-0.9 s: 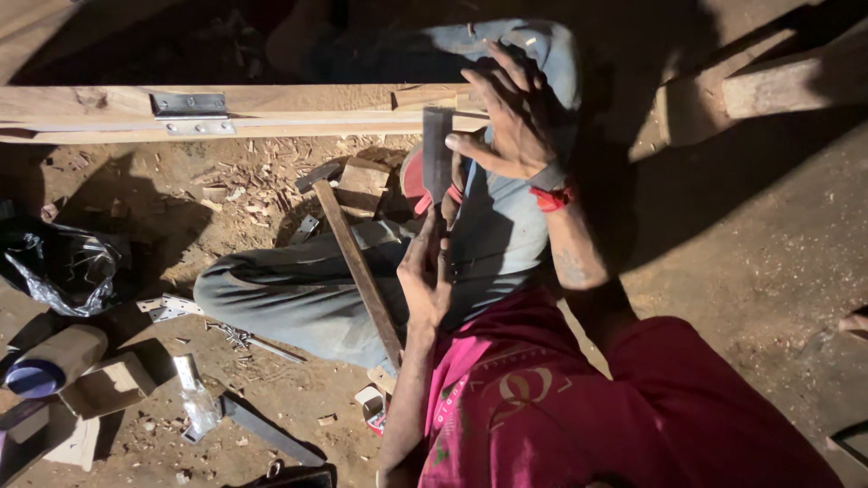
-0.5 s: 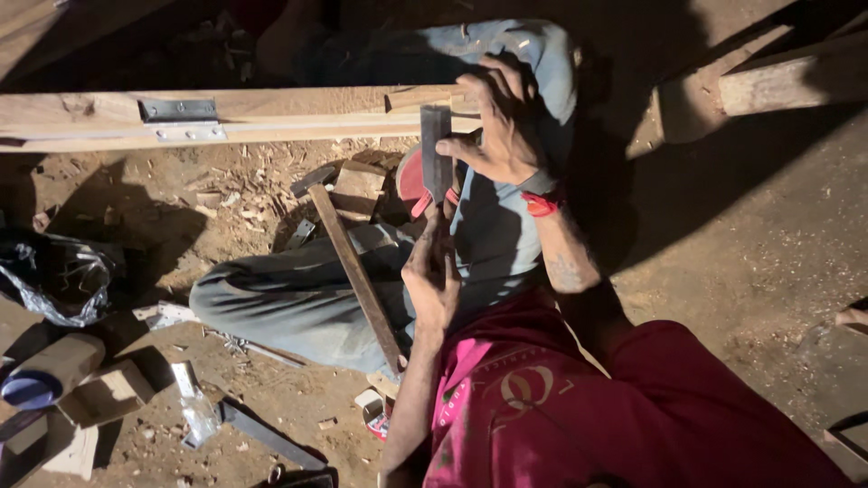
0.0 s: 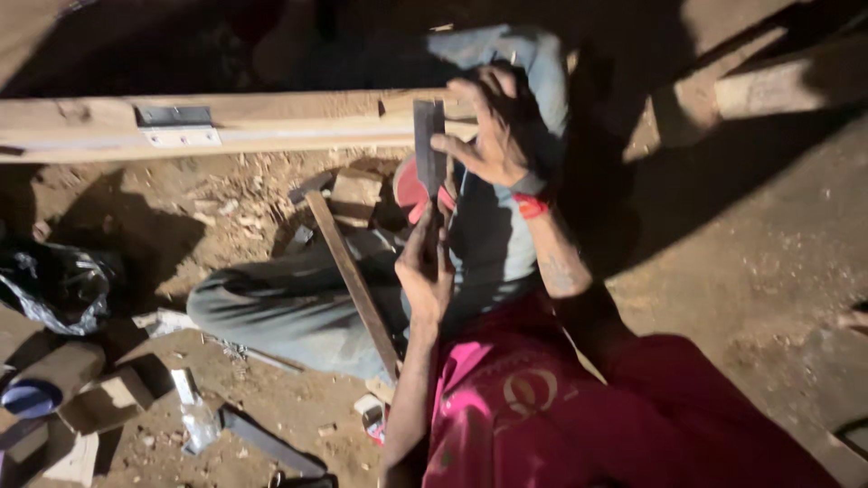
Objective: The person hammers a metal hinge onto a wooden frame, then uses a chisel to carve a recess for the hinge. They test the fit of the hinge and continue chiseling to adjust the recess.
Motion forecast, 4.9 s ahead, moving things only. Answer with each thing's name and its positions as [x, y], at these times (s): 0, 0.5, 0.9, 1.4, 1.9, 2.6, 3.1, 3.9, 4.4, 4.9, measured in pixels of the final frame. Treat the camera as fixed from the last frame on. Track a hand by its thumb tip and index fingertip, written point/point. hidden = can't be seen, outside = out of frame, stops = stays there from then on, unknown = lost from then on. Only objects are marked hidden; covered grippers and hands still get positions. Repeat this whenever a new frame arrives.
wide chisel with orange handle: [431, 182] [431, 184] [407, 186] [408, 191] [405, 182] [298, 235] [245, 246] [245, 170] stops
left hand: [438, 232]/[428, 206] [439, 238]/[428, 209] [424, 246]/[411, 218] [418, 240]/[403, 213] [415, 233]/[403, 208] [327, 276]/[302, 252] [279, 252]/[278, 255] [269, 166]/[276, 153] [286, 169]/[266, 167] [287, 171]/[266, 168]
right hand: [432, 143]/[455, 81] [432, 140]/[456, 81] [442, 138]/[461, 83] [406, 143]/[435, 75] [403, 138]/[434, 84] [402, 101]/[402, 85] unknown

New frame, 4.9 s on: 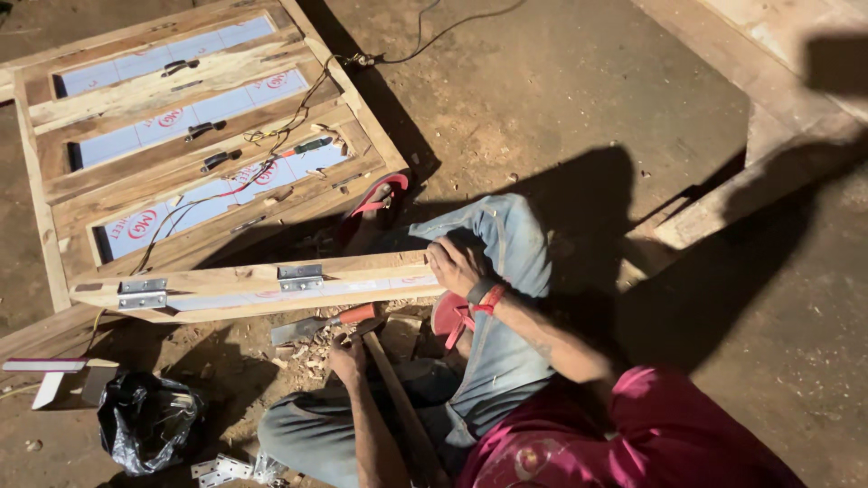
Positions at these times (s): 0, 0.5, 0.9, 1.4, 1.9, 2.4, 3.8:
left hand: [355, 315]/[339, 318] [346, 323]/[331, 327] [325, 327]/[314, 328] [330, 326]/[317, 331] [340, 329]/[322, 327] [347, 323]/[327, 322] [337, 319]/[318, 320]

